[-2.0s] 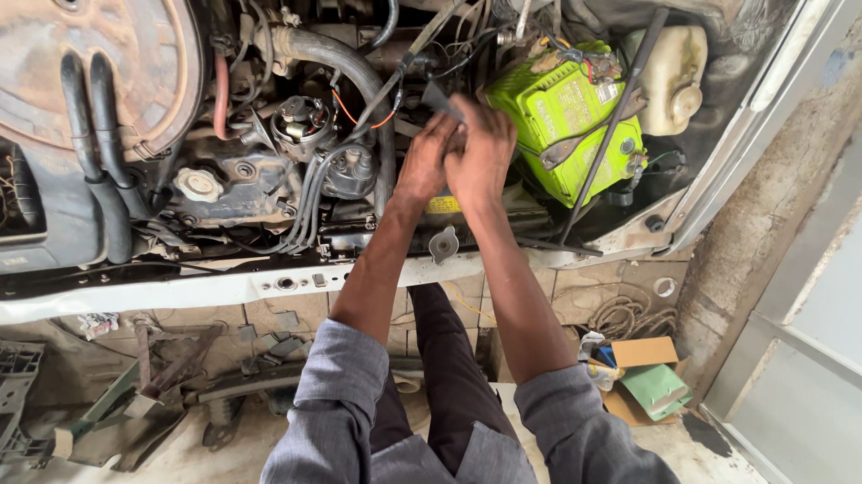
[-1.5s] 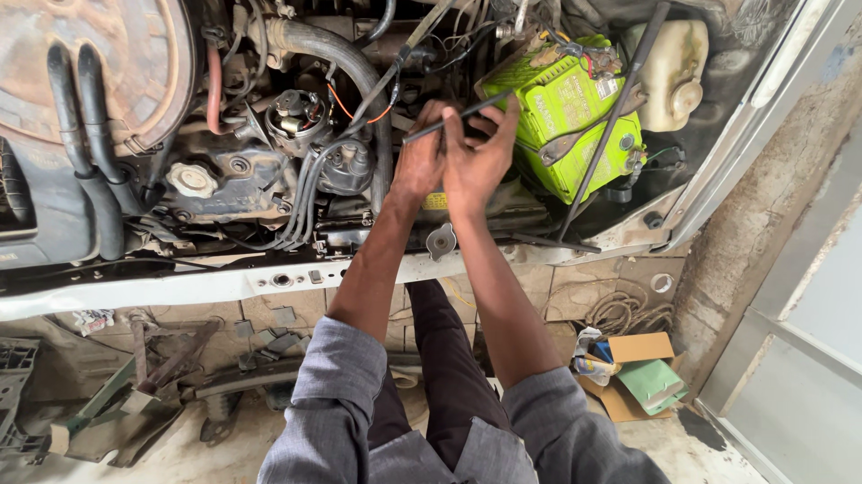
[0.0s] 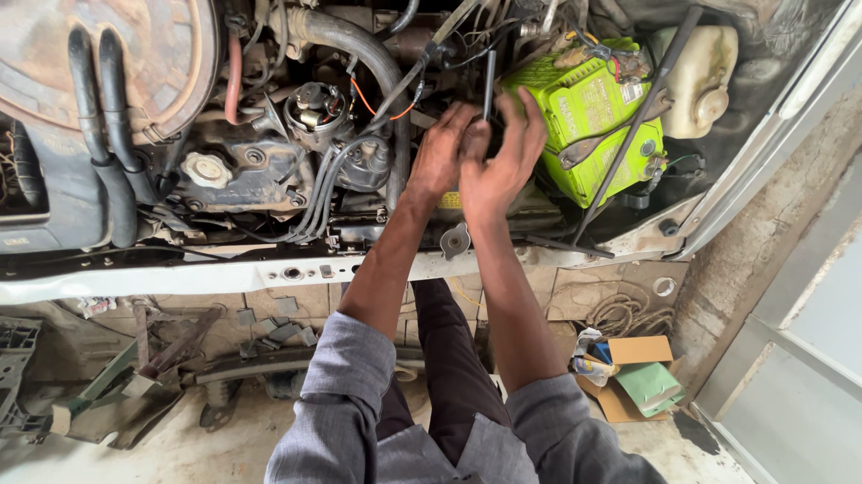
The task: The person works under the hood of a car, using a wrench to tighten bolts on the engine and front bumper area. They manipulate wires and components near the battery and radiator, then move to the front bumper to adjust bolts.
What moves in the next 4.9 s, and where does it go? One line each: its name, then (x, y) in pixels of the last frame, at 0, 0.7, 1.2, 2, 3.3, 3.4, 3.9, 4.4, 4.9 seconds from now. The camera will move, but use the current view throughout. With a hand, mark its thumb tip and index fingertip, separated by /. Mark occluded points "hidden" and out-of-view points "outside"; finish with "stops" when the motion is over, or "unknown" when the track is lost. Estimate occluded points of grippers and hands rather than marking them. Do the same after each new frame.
black T-handle socket wrench: (488, 105) (485, 106) (462, 106) (477, 112) (477, 137) (489, 121) (471, 134) (496, 99) (488, 103)
right hand: (480, 133)/(499, 102) (478, 140)/(495, 93) (471, 135)/(472, 103) (472, 131)/(490, 103) (480, 138)/(483, 109) (479, 130)/(514, 91) (480, 131)/(488, 95) (479, 132)/(473, 104) (482, 127)/(482, 107)

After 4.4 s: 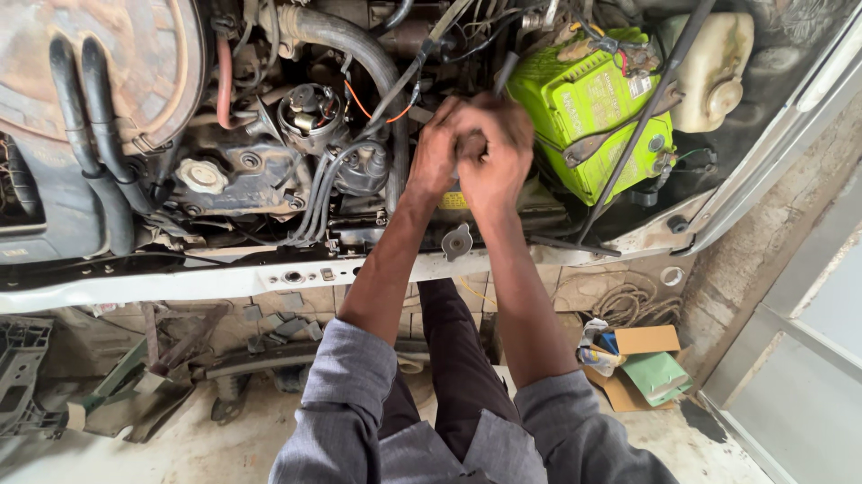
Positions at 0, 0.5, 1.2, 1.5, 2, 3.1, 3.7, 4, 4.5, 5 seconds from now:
black T-handle socket wrench: (494, 94) (485, 98) (476, 109) (461, 111) (484, 103) (533, 194) (730, 243) (802, 173) (746, 135) (735, 110)
right hand: (477, 130)/(471, 101) (480, 124)/(479, 105) (471, 123)/(484, 87) (478, 122)/(487, 97) (471, 128)/(507, 72) (550, 224)/(560, 217) (767, 325)/(759, 310) (802, 263)/(791, 238) (741, 186)/(744, 175) (647, 206)/(683, 212)

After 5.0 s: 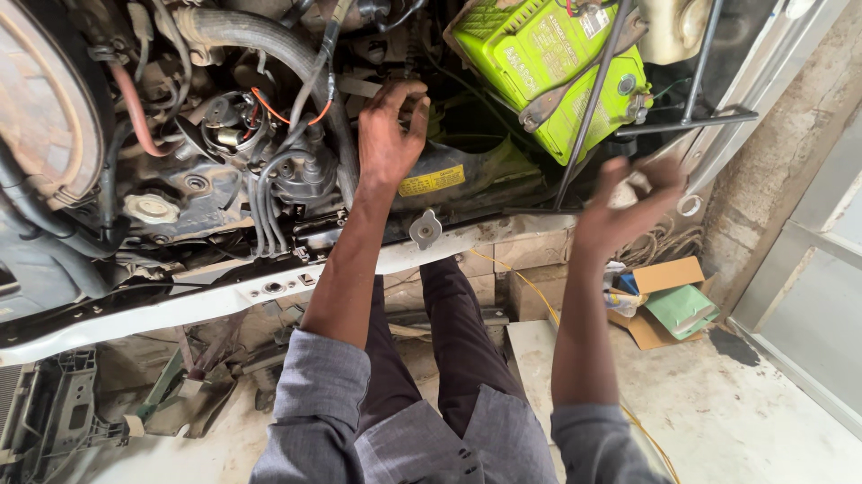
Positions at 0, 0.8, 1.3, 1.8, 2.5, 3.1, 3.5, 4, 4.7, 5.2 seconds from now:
brownish T-handle socket wrench: (595, 91) (588, 154) (468, 117) (429, 36) (438, 31) (436, 32) (412, 12) (421, 30) (417, 44) (416, 43)
left hand: (423, 103)/(420, 88) (420, 101)/(417, 86) (422, 101)/(420, 86) (425, 112)/(423, 87) (423, 113)/(421, 91) (422, 111)/(420, 91) (426, 109)/(413, 88) (426, 107)/(414, 79) (420, 106)/(405, 68) (421, 106)/(412, 84)
right hand: (617, 158)/(657, 158) (606, 279)/(580, 237) (505, 229)/(519, 199) (439, 60)/(433, 28) (438, 41)/(437, 16) (435, 41)/(434, 16) (424, 49)/outside (407, 18)/outside (402, 7)/outside outside

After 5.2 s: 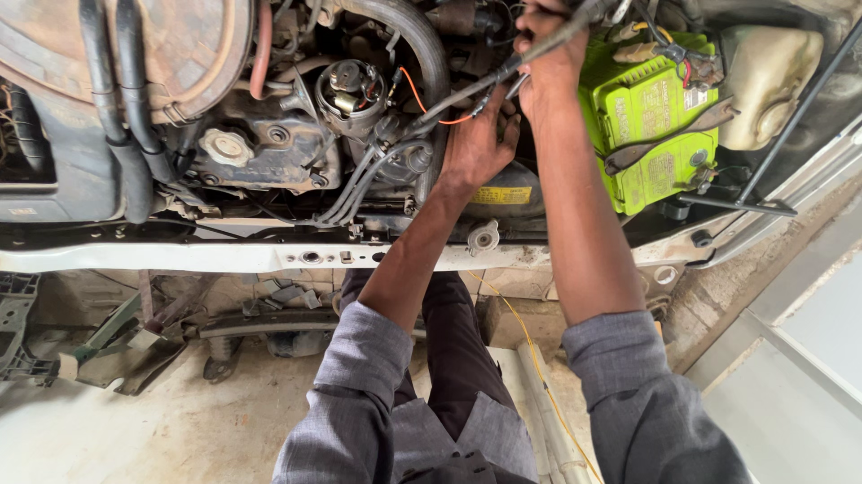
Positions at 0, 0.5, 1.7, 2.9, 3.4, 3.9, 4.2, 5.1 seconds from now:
brownish T-handle socket wrench: (525, 65) (525, 50) (539, 30) (552, 228) (455, 367) (417, 354) (388, 341) (376, 370)
left hand: (512, 125)/(511, 102) (514, 118)/(510, 96) (510, 118)/(515, 97) (504, 87)/(508, 73) (356, 231)/(350, 219) (336, 292)/(339, 290) (342, 294)/(339, 289) (346, 326)/(348, 307)
right hand: (523, 13)/(519, 0) (509, 25)/(504, 6) (514, 26)/outside (572, 348)/(562, 335) (493, 469)/(488, 448) (475, 421)/(474, 394) (457, 410)/(450, 378) (438, 452)/(428, 423)

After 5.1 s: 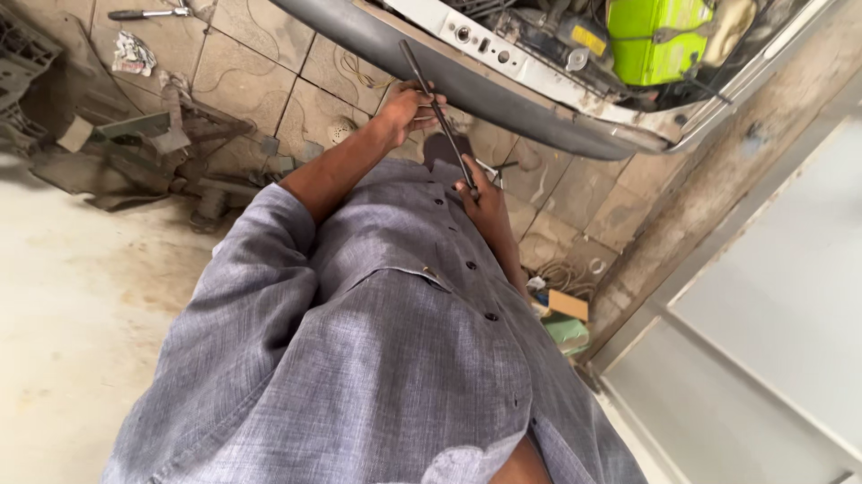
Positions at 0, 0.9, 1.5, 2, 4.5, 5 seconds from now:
brownish T-handle socket wrench: (442, 118) (426, 103) (423, 113) (433, 126) (350, 1) (308, 9)
left hand: (428, 95)/(434, 87) (423, 91)/(421, 76) (420, 96)/(431, 80) (408, 101)/(415, 70) (341, 6)/outside (336, 29)/(340, 14)
right hand: (460, 183)/(467, 153) (408, 167)/(420, 167) (410, 129)/(412, 133) (435, 163)/(435, 158) outside (309, 14)/(339, 21)

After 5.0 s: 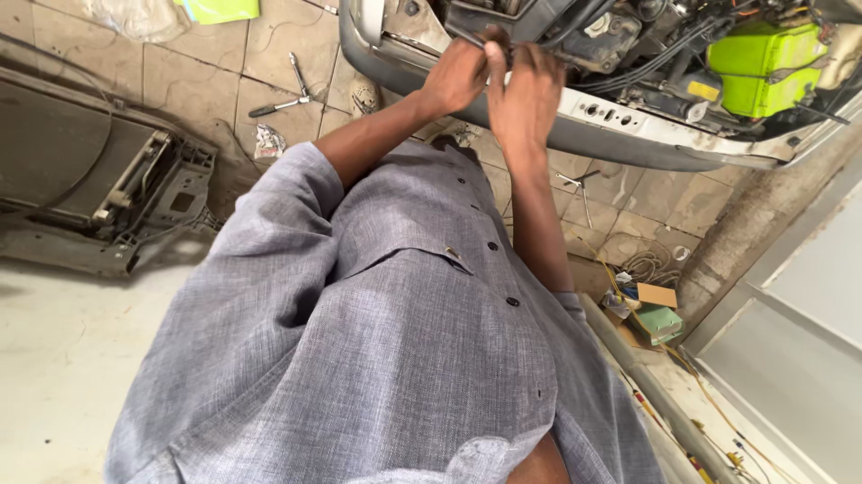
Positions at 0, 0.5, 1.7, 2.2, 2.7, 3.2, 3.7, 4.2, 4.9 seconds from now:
brownish T-handle socket wrench: (478, 40) (506, 53) (506, 30) (472, 38) (515, 77) (496, 44) (502, 61) (493, 48) (549, 159)
left hand: (497, 57)/(501, 42) (511, 83)/(511, 74) (504, 59)/(513, 45) (503, 67)/(514, 46) (506, 85)/(502, 78) (494, 75)/(495, 70) (518, 66)/(517, 52) (500, 70)/(497, 61) (528, 142)/(530, 135)
right hand: (496, 44)/(514, 48) outside (509, 21)/outside (411, 34)/outside (503, 8)/(514, 20) (494, 33)/(495, 38) (531, 67)/(523, 27) (515, 70)/(510, 43) (565, 183)/(566, 174)

